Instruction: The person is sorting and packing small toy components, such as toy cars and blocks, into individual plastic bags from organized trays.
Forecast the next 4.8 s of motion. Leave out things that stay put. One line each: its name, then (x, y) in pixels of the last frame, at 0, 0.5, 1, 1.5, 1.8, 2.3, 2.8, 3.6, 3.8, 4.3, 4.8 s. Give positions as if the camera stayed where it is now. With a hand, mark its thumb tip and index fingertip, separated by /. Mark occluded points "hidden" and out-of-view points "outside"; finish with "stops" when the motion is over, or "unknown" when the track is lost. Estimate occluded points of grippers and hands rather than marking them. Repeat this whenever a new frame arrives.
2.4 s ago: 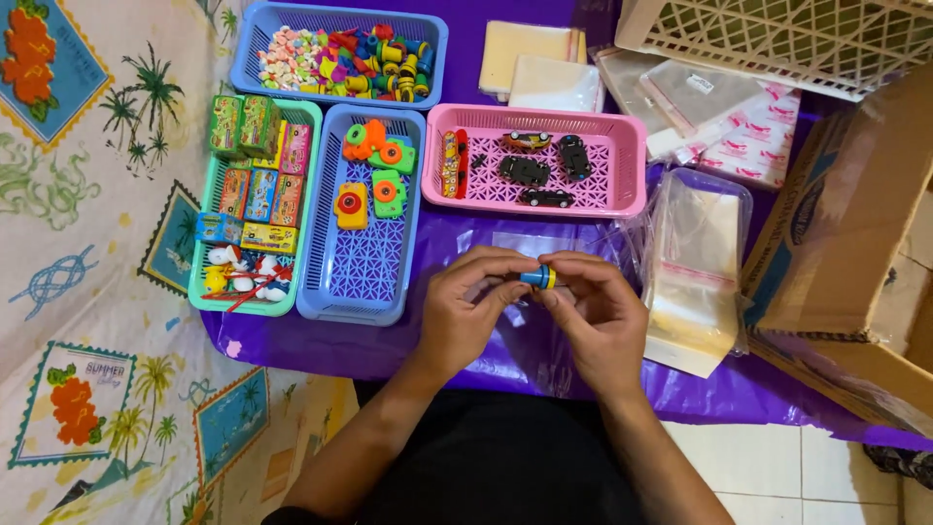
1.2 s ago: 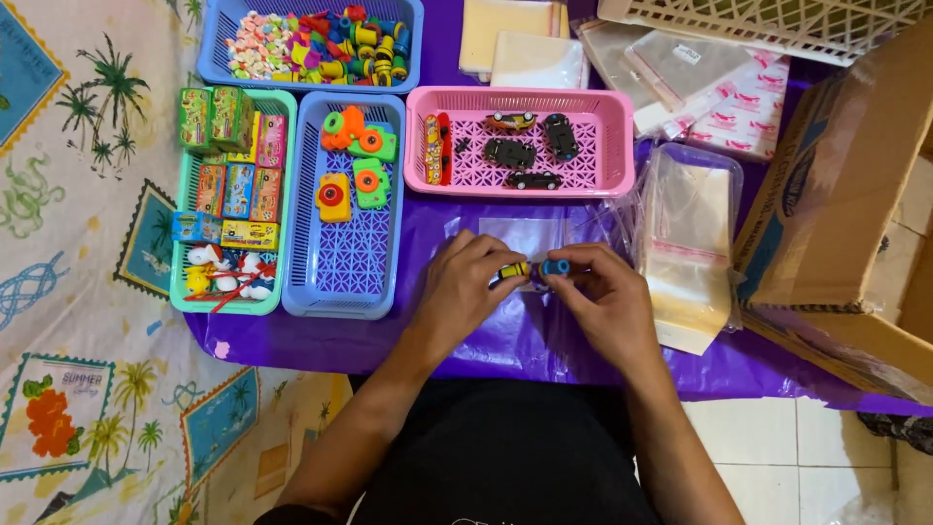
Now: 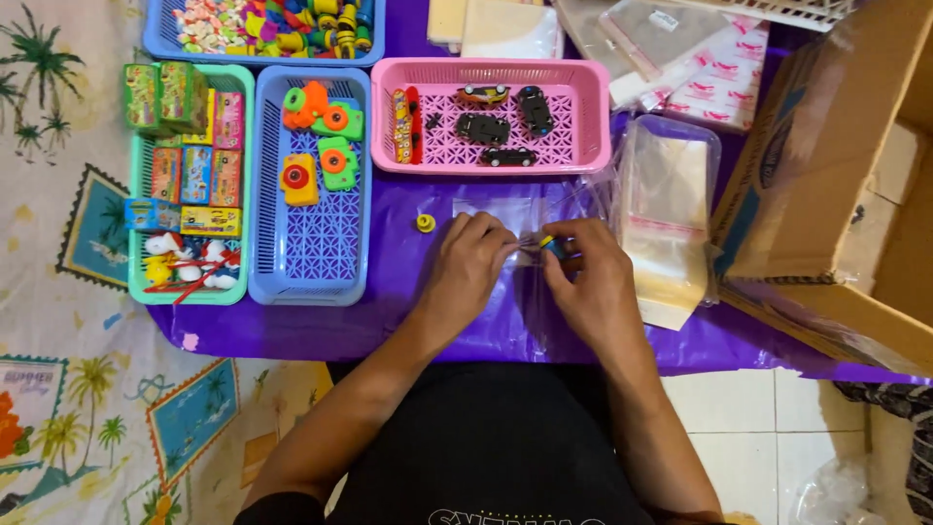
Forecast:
blue toy stamp with yellow rim: (553, 246) (545, 253) (535, 244) (532, 270) (522, 265) (505, 256) (503, 255) (497, 270) (495, 269) (502, 264) (487, 273)
small clear plastic bag: (499, 241) (498, 242) (511, 261) (514, 280) (507, 284) (512, 269) (512, 269) (503, 281) (507, 286) (497, 283) (495, 290)
left hand: (518, 247)/(512, 247) (515, 244)/(510, 244) (517, 260)/(519, 256) (511, 268)/(527, 247) (516, 279)/(519, 254) (517, 277)/(514, 246) (519, 270)/(516, 234) (513, 275)/(536, 232) (509, 264)/(532, 225) (514, 277)/(539, 240) (517, 293)/(533, 229)
right hand: (551, 253)/(549, 228) (544, 259)/(540, 242) (533, 252)/(546, 240) (538, 272)/(550, 260) (528, 262)/(538, 258) (542, 269)/(516, 246) (510, 297)/(515, 249) (516, 284)/(517, 260) (513, 285)/(516, 263) (507, 278)/(517, 266) (506, 287)/(507, 271)

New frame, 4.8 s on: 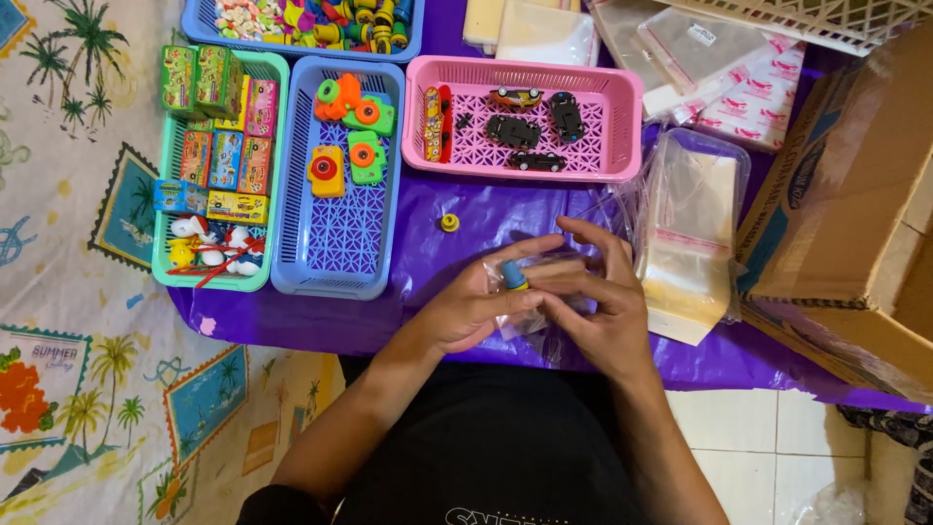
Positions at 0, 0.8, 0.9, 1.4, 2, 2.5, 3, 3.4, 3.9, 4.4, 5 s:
blue toy stamp with yellow rim: (515, 276) (528, 256) (517, 257) (512, 260) (472, 234) (389, 206) (431, 222) (452, 225) (480, 237) (492, 243) (498, 241)
yellow toy stamp with black stripe: (449, 223) (449, 223) (449, 223) (449, 223) (449, 223) (437, 223) (565, 208) (567, 211) (526, 239) (528, 254) (529, 254)
small clear plastic bag: (526, 293) (532, 283) (532, 279) (540, 266) (512, 236) (438, 168) (485, 204) (507, 218) (520, 238) (518, 251) (521, 255)
left hand: (544, 298)/(562, 235) (534, 280)/(551, 234) (539, 282)/(553, 240) (529, 279)/(532, 237) (480, 249)/(479, 218) (393, 220)/(396, 186) (447, 237)/(438, 200) (466, 244)/(459, 199) (504, 255)/(488, 214) (511, 263)/(496, 222) (512, 258)/(500, 223)
right hand: (533, 291)/(536, 276) (544, 283)/(544, 261) (540, 284)/(534, 263) (549, 280)/(530, 261) (553, 264)/(556, 245) (444, 250)/(434, 208) (560, 218)/(582, 198) (566, 224)/(588, 216) (521, 242)/(534, 241) (529, 271)/(540, 238) (553, 249)/(540, 238)

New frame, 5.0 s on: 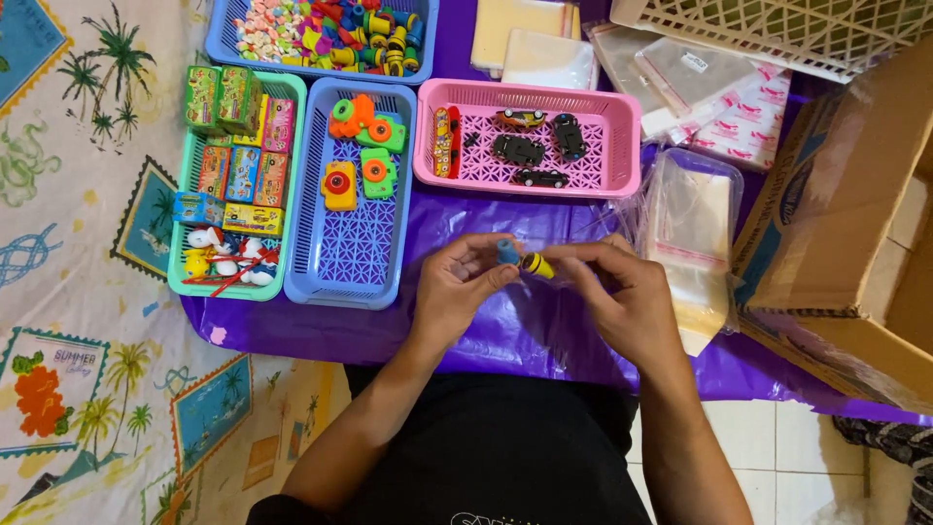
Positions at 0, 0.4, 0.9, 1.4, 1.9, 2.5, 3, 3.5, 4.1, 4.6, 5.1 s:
blue toy stamp with yellow rim: (507, 254) (507, 250) (517, 254) (524, 263) (524, 265) (507, 268) (503, 286) (500, 294) (501, 314) stops
yellow toy stamp with black stripe: (538, 265) (532, 255) (535, 267) (542, 283) (531, 289) (527, 277) (526, 292) (525, 302) (524, 319) stops
small clear plastic bag: (531, 267) (526, 266) (528, 272) (530, 277) (531, 278) (523, 271) (515, 278) (513, 278) (513, 291) stops
left hand: (521, 270)/(509, 236) (508, 252)/(508, 236) (508, 264)/(512, 232) (523, 276)/(522, 232) (513, 281)/(531, 236) (498, 252)/(505, 241) (493, 259)/(494, 255) (491, 269)/(481, 238) (489, 294)/(489, 268) (474, 294)/(495, 285) (464, 295)/(491, 280)
right hand: (561, 261)/(549, 250) (554, 275)/(541, 270) (537, 283)/(549, 279) (550, 279)/(551, 278) (553, 286)/(554, 283) (554, 266)/(561, 267) (550, 277)/(556, 267) (545, 287)/(555, 261) (546, 298)/(562, 278) (535, 290)/(526, 286) (541, 279)/(540, 271)

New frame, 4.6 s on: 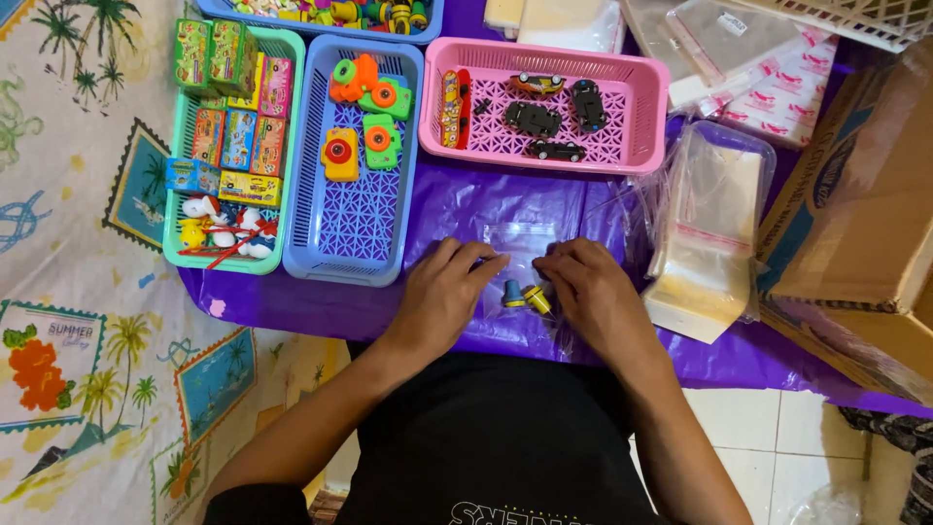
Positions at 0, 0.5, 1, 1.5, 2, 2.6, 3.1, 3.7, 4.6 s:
small clear plastic bag: (520, 271) (516, 268) (511, 267) (510, 282) (510, 285) (510, 290) (519, 266) stops
left hand: (481, 273)/(503, 264) (471, 273)/(500, 258) (493, 276)/(493, 258) (491, 278)/(490, 269) (494, 281)/(493, 266) (496, 278)/(490, 270) (495, 283)/(492, 263) (474, 291)/(487, 250) (488, 252)/(493, 233)
right hand: (546, 270)/(537, 265) (553, 259)/(552, 251) (526, 258)/(534, 249) (478, 239)/(486, 234) (486, 226)/(496, 218) (481, 231)/(486, 228) (554, 208)/(563, 203) (663, 165)/(665, 175) (714, 169)/(693, 163)

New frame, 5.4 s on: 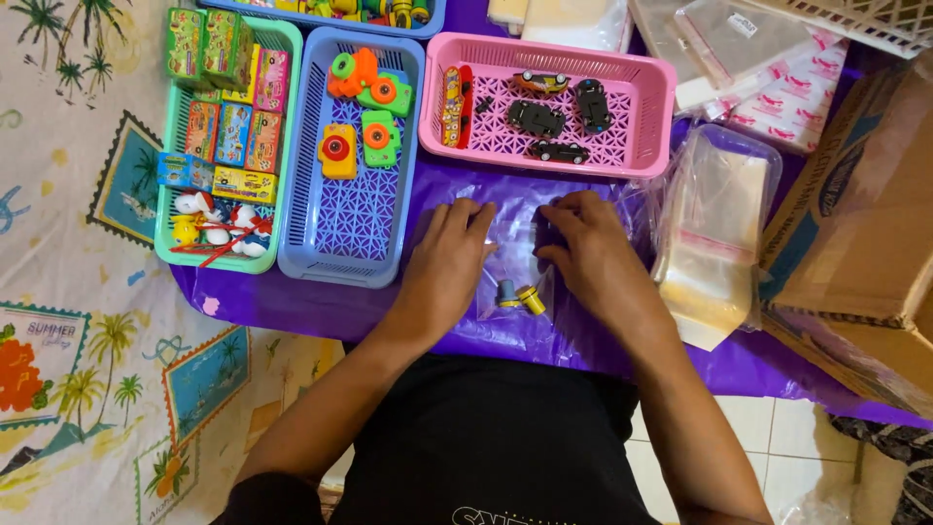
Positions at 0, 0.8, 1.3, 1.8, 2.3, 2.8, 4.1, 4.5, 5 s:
left hand: (493, 248)/(492, 211) (497, 246)/(498, 218) (503, 252)/(501, 227) (495, 240)/(498, 238) (486, 247)/(497, 247) (489, 249)/(499, 251) (492, 258)/(492, 257) (492, 265)/(491, 255) (476, 274)/(499, 247)
right hand: (540, 251)/(541, 210) (544, 250)/(537, 212) (548, 246)/(548, 235) (549, 249)/(544, 237) (552, 252)/(544, 251) (552, 256)/(550, 260) (553, 278)/(548, 268) (553, 283)/(546, 266) (564, 274)/(535, 250)

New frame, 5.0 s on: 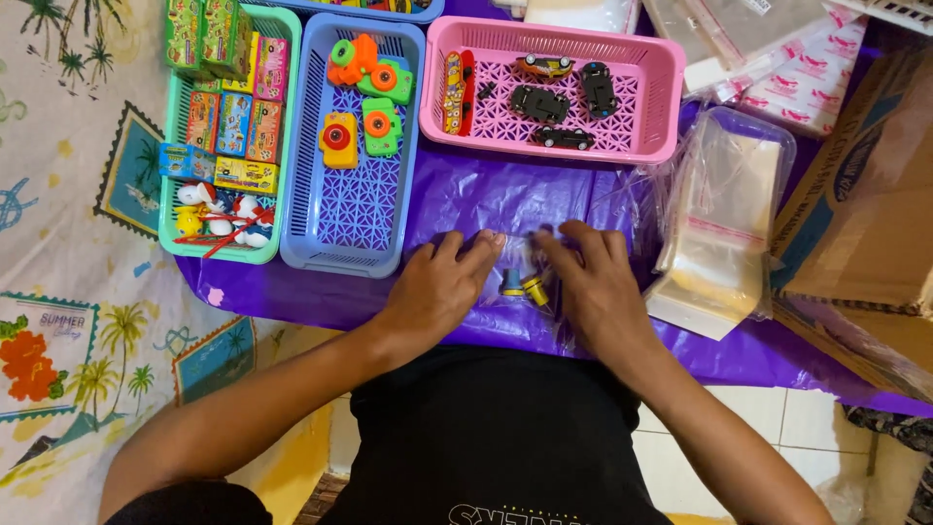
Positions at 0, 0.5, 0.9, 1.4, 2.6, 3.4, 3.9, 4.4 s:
blue toy stamp with yellow rim: (512, 283) (512, 283) (512, 283) (521, 288) (625, 280) outside hidden hidden
yellow toy stamp with black stripe: (535, 290) (535, 290) (535, 290) (546, 290) (654, 328) outside stops
small clear plastic bag: (519, 271) (521, 269) (521, 275) (538, 274) (661, 299) outside stops
left hand: (478, 263)/(502, 236) (475, 267)/(503, 239) (473, 267)/(506, 239) (536, 257)/(539, 245) (633, 313)/(640, 260) (633, 256)/(646, 231) (626, 257)/(637, 227) (715, 257)/(717, 230)
right hand: (568, 263)/(538, 239) (585, 274)/(544, 248) (545, 248)/(546, 226) (561, 266)/(569, 228) (658, 314)/(675, 291) (923, 279)/(889, 283) (862, 290)/(865, 258) (741, 246)/(744, 238)

